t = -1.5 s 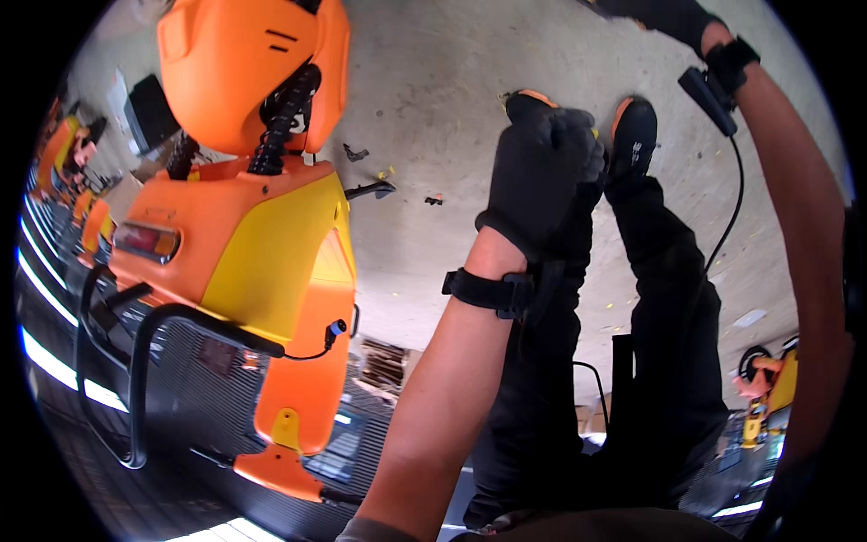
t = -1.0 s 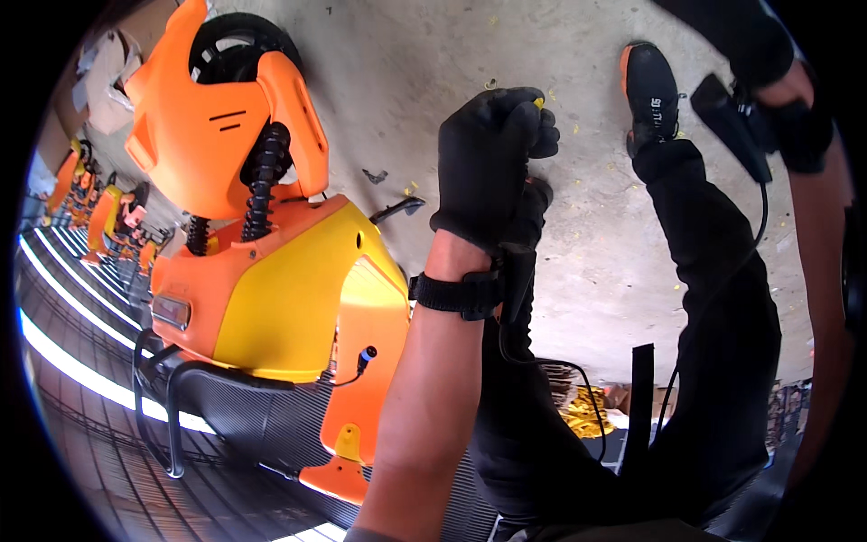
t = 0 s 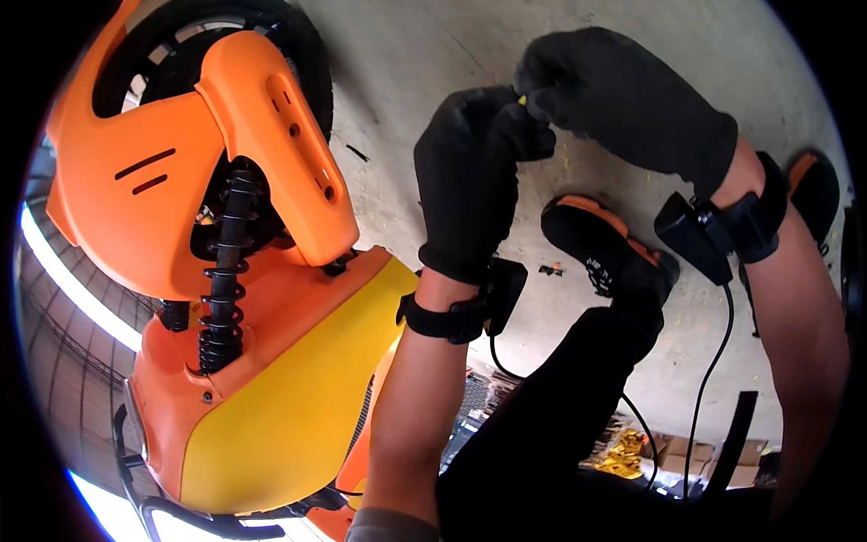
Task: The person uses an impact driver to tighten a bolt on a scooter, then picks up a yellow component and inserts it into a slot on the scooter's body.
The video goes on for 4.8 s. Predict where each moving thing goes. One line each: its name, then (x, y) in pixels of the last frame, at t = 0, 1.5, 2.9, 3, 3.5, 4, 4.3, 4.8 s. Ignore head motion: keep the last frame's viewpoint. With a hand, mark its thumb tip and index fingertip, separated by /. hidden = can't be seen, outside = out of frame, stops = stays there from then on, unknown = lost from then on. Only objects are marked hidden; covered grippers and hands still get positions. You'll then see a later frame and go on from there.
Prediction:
small yellow-tipped fastener: (523, 100) (461, 85) (385, 86) (345, 102) (299, 130) stops
left hand: (525, 110)/(519, 101) (454, 93)/(473, 93) (364, 113)/(405, 94) (348, 122)/(381, 90) (435, 153)/(412, 130) (445, 160)/(418, 137) unknown
right hand: (547, 93)/(544, 80) (474, 73)/(485, 73) (411, 77)/(415, 76) (368, 92)/(371, 90) (313, 122)/(322, 113) (314, 123)/(324, 115) (312, 125)/(321, 124) (313, 129)/(322, 122)

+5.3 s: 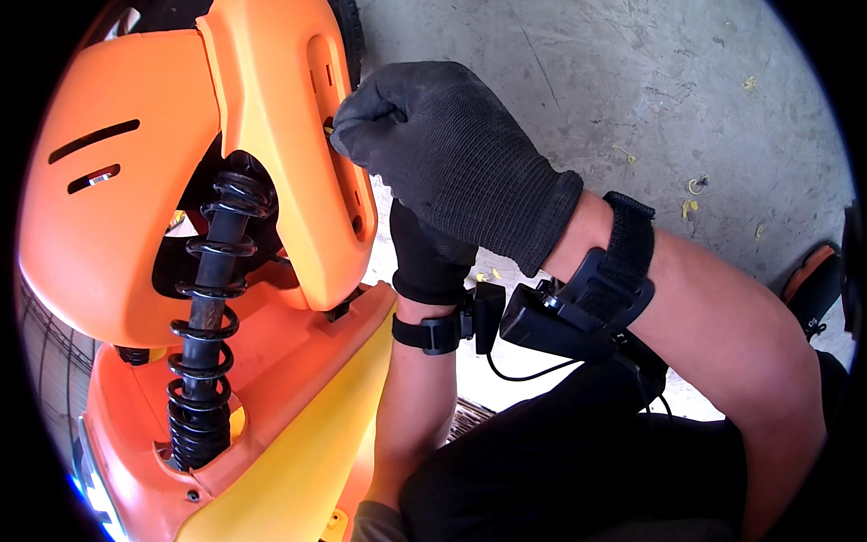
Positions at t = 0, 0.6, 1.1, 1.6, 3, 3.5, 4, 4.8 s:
left hand: (474, 194)/(447, 163) (471, 194)/(448, 165) (473, 187)/(454, 159) (483, 175)/(460, 141) (457, 186)/(452, 145) (449, 177)/(459, 147) (434, 174)/(454, 147) (456, 157)/(479, 136)
right hand: (350, 133)/(356, 125) (344, 135)/(356, 123) (359, 126)/(370, 125) (375, 125)/(365, 112) (358, 125)/(368, 111) (351, 126)/(371, 117) (348, 128)/(366, 125) (471, 114)/(451, 96)

